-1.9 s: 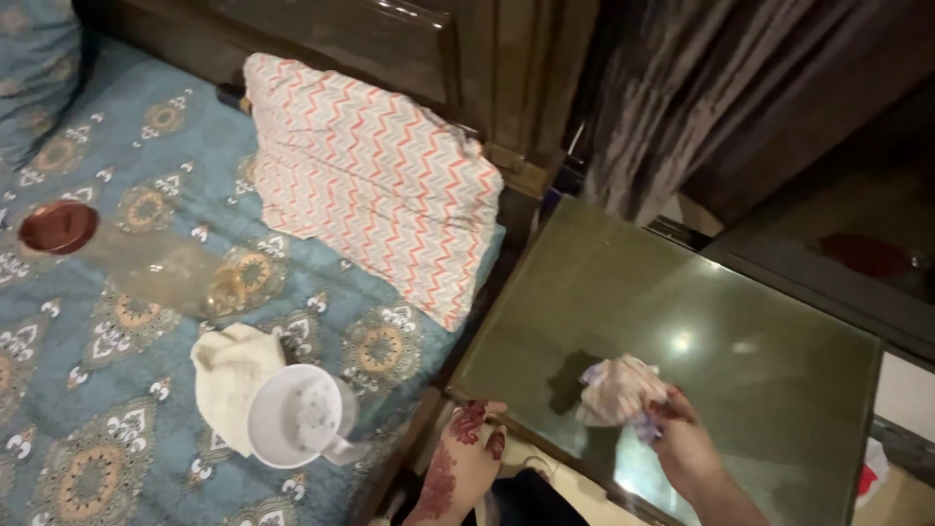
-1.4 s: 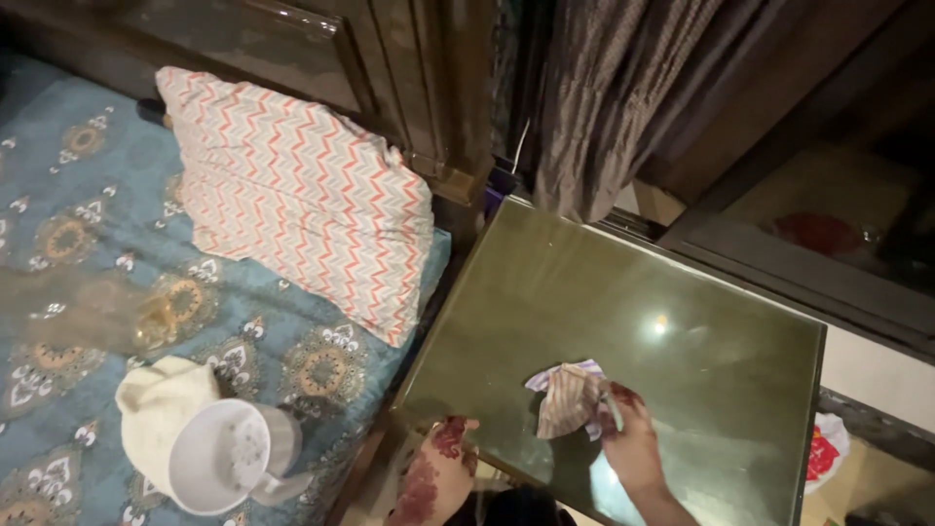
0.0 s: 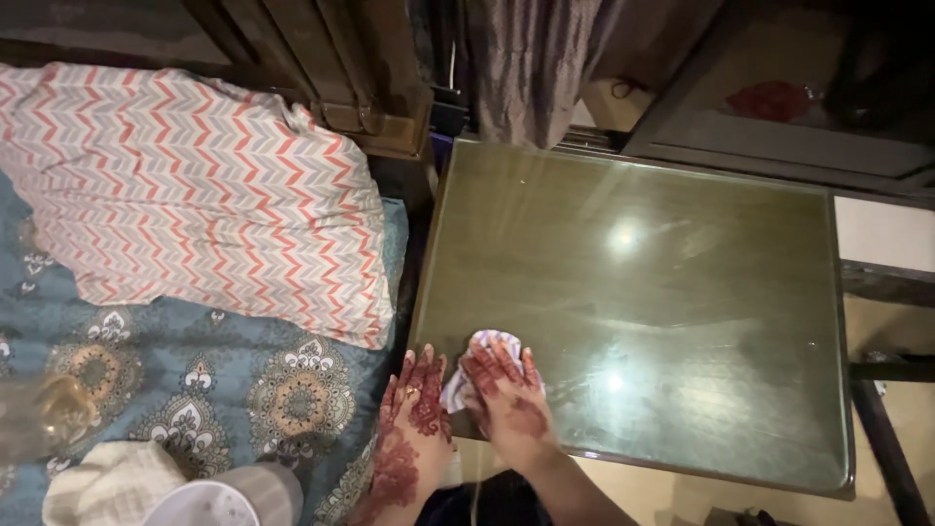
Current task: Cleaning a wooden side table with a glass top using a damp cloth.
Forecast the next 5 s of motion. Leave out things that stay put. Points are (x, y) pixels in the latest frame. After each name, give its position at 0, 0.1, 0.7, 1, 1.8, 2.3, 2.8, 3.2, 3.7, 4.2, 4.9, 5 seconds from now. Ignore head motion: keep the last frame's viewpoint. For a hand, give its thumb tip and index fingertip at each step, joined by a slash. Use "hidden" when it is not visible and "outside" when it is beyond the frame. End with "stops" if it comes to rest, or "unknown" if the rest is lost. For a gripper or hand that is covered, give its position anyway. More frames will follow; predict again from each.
purple and white striped cloth: (482, 365) (506, 367) (630, 382) (526, 377) (518, 373) (634, 395) (727, 418) (776, 427) (677, 407) (603, 384) (658, 364) (676, 361)
left hand: (440, 408)/(438, 359) (441, 406)/(438, 358) (430, 406)/(431, 358) (429, 406)/(427, 360) (460, 404)/(464, 359) (500, 421)/(503, 369) (511, 427)/(515, 374) (517, 426)/(520, 374) (510, 424)/(513, 373) (503, 425)/(503, 374) (526, 426)/(527, 373) (533, 424)/(534, 372)
right hand: (471, 399)/(468, 358) (497, 398)/(495, 353) (612, 397)/(630, 360) (504, 403)/(516, 361) (507, 403)/(502, 362) (620, 419)/(627, 375) (716, 443)/(730, 400) (754, 440)/(780, 403) (657, 422)/(673, 382) (584, 410)/(592, 367) (646, 390)/(649, 348) (662, 385)/(667, 343)

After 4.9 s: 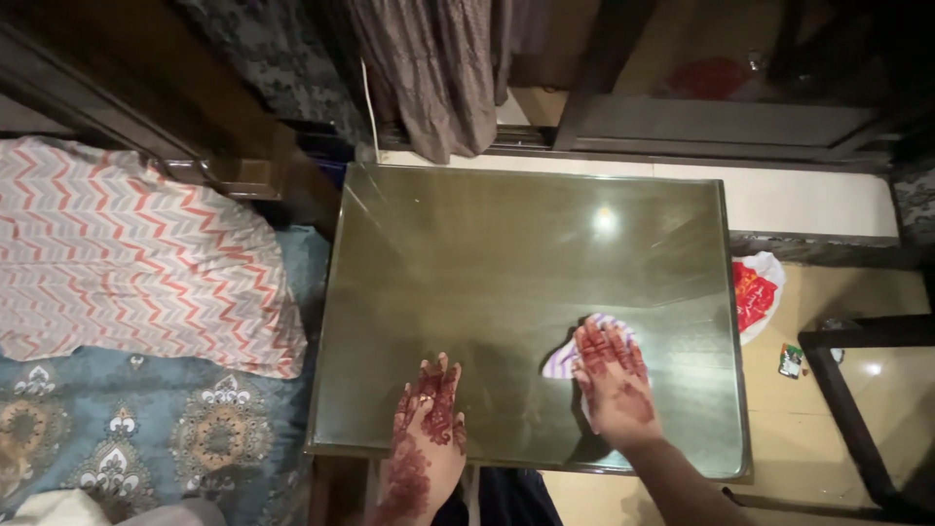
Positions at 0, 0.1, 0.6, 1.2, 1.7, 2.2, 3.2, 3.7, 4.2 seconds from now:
purple and white striped cloth: (592, 346) (611, 342) (677, 337) (666, 326) (581, 310) (519, 307) (554, 311) (649, 301) (710, 282)
left hand: (455, 417)/(452, 364) (462, 414)/(460, 363) (479, 415)/(472, 365) (470, 408)/(468, 357) (438, 403)/(434, 352) (424, 395)/(422, 345) (470, 371)/(466, 318) (491, 352)/(484, 305) (504, 360)/(501, 314)
right hand: (581, 373)/(582, 331) (597, 367)/(602, 324) (664, 358)/(675, 318) (647, 345)/(667, 307) (563, 331)/(574, 292) (503, 330)/(509, 288) (545, 333)/(543, 294) (636, 324)/(639, 282) (700, 304)/(706, 263)

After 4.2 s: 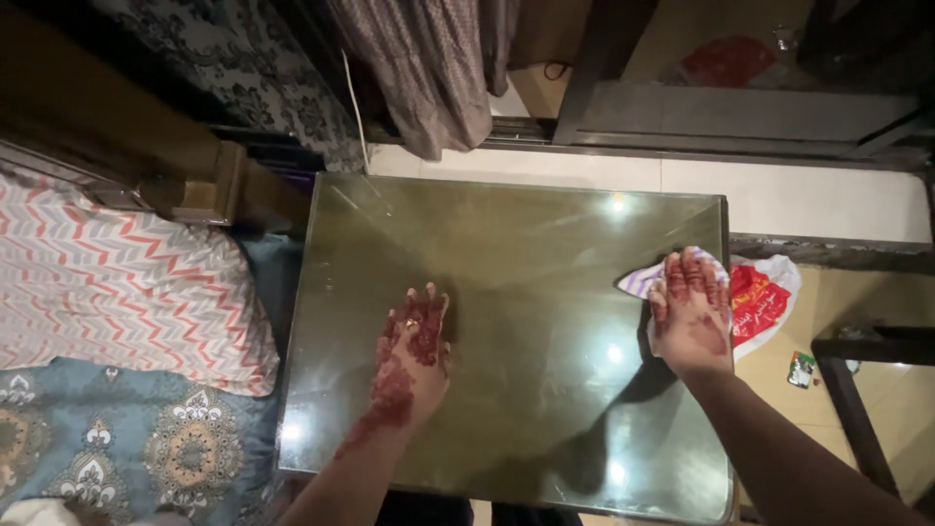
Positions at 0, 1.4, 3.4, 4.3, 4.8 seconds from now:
purple and white striped cloth: (675, 279) (675, 235) (706, 251) (596, 241) (508, 209)
left hand: (439, 344)/(439, 296) (432, 369)/(426, 318) (441, 382)/(434, 322) (401, 392)/(388, 331) (369, 396)/(343, 333)
right hand: (661, 302)/(675, 257) (654, 249)/(675, 210) (692, 274)/(703, 237) (580, 260)/(596, 221) (491, 224)/(504, 190)

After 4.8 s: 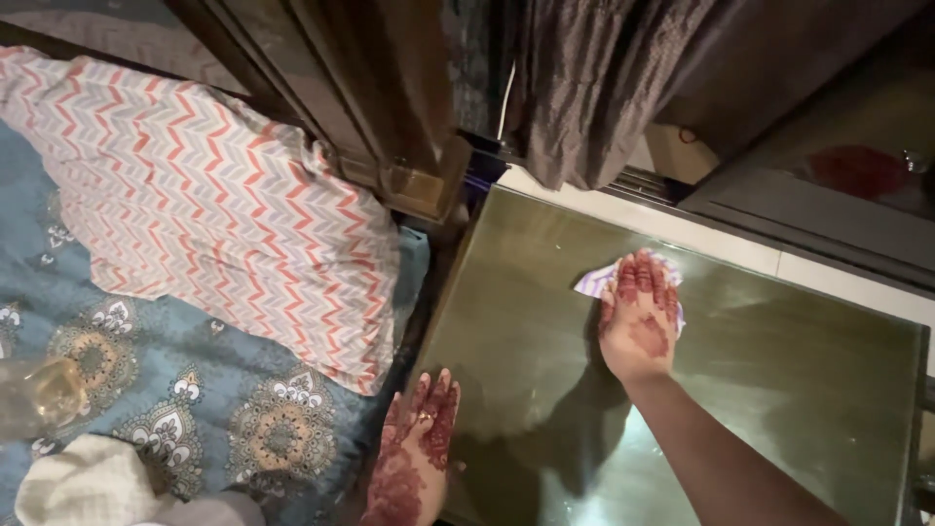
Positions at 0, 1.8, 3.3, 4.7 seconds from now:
purple and white striped cloth: (631, 281) (558, 326) (624, 378) (467, 382)
right hand: (610, 293)/(628, 261) (542, 352)/(544, 310) (605, 397)/(618, 359) (446, 414)/(446, 370)

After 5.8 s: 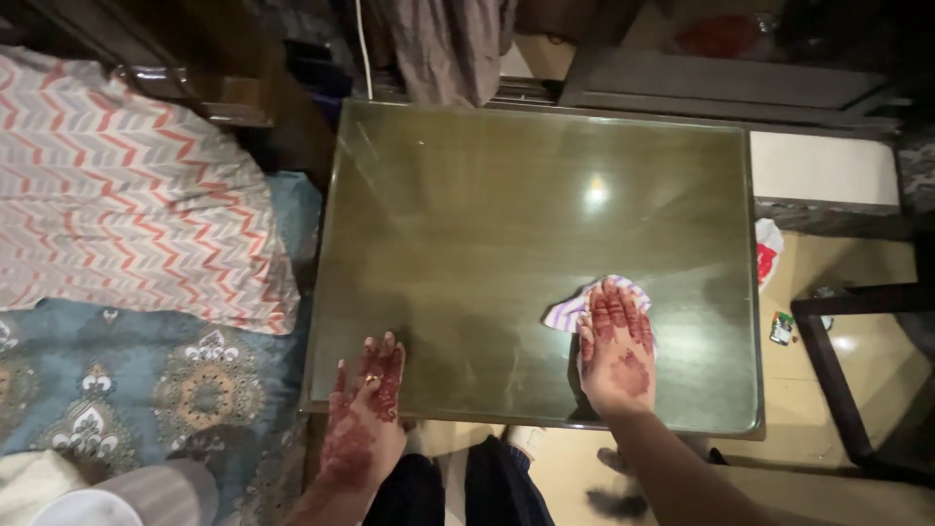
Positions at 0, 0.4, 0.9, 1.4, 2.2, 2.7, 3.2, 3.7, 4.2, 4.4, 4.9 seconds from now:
purple and white striped cloth: (599, 305) (633, 322) (580, 339) (492, 342) (395, 356) (436, 371) (493, 392) (556, 401) (587, 401) (608, 384) (683, 376)
left hand: (389, 408)/(397, 344) (400, 414)/(403, 339) (389, 411)/(386, 343) (371, 411)/(369, 350) (376, 413)/(369, 351) (403, 422)/(393, 352) (428, 424)/(425, 365) (451, 430)/(459, 372) (463, 437)/(473, 380) (461, 433)/(469, 379) (443, 430)/(452, 376)
right hand: (584, 326)/(595, 289) (614, 341)/(634, 306) (564, 363)/(579, 320) (471, 366)/(479, 322) (379, 397)/(364, 360) (465, 372)/(439, 351) (523, 389)/(490, 365) (566, 438)/(530, 399) (590, 437)/(559, 397) (606, 425)/(594, 373) (661, 394)/(688, 356)

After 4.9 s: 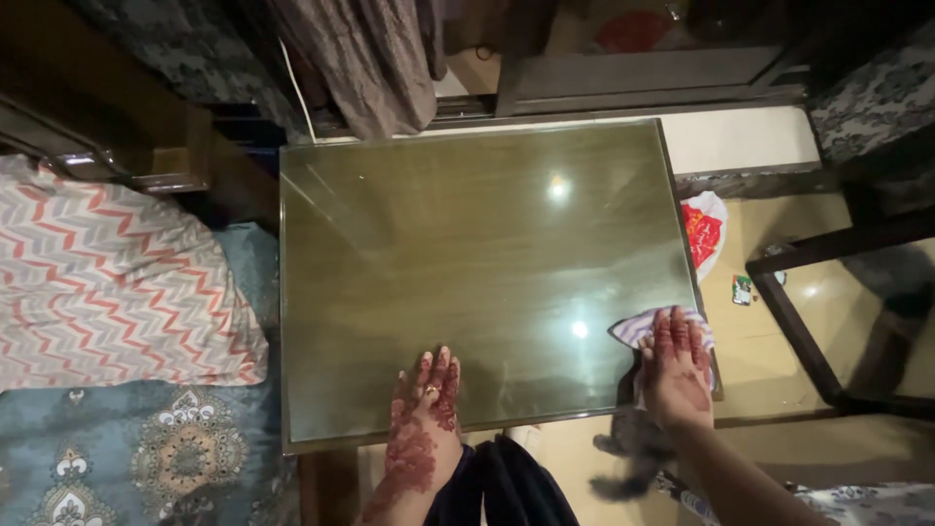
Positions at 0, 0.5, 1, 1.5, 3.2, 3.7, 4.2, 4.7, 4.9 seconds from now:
purple and white striped cloth: (662, 332) (587, 333) (609, 325) (656, 308) hidden (565, 239) (512, 319) (572, 345) (517, 347)
left hand: (449, 411)/(452, 359) (453, 409)/(443, 356) (480, 411)/(456, 365) (464, 414)/(439, 366) (508, 359)/(492, 347) (483, 360)/(472, 359) (477, 371)/(465, 368) (458, 383)/(446, 377) (455, 387)/(441, 382)
right hand: (645, 352)/(664, 314) (577, 361)/(580, 318) (607, 353)/(600, 310) (653, 324)/(646, 299) unknown

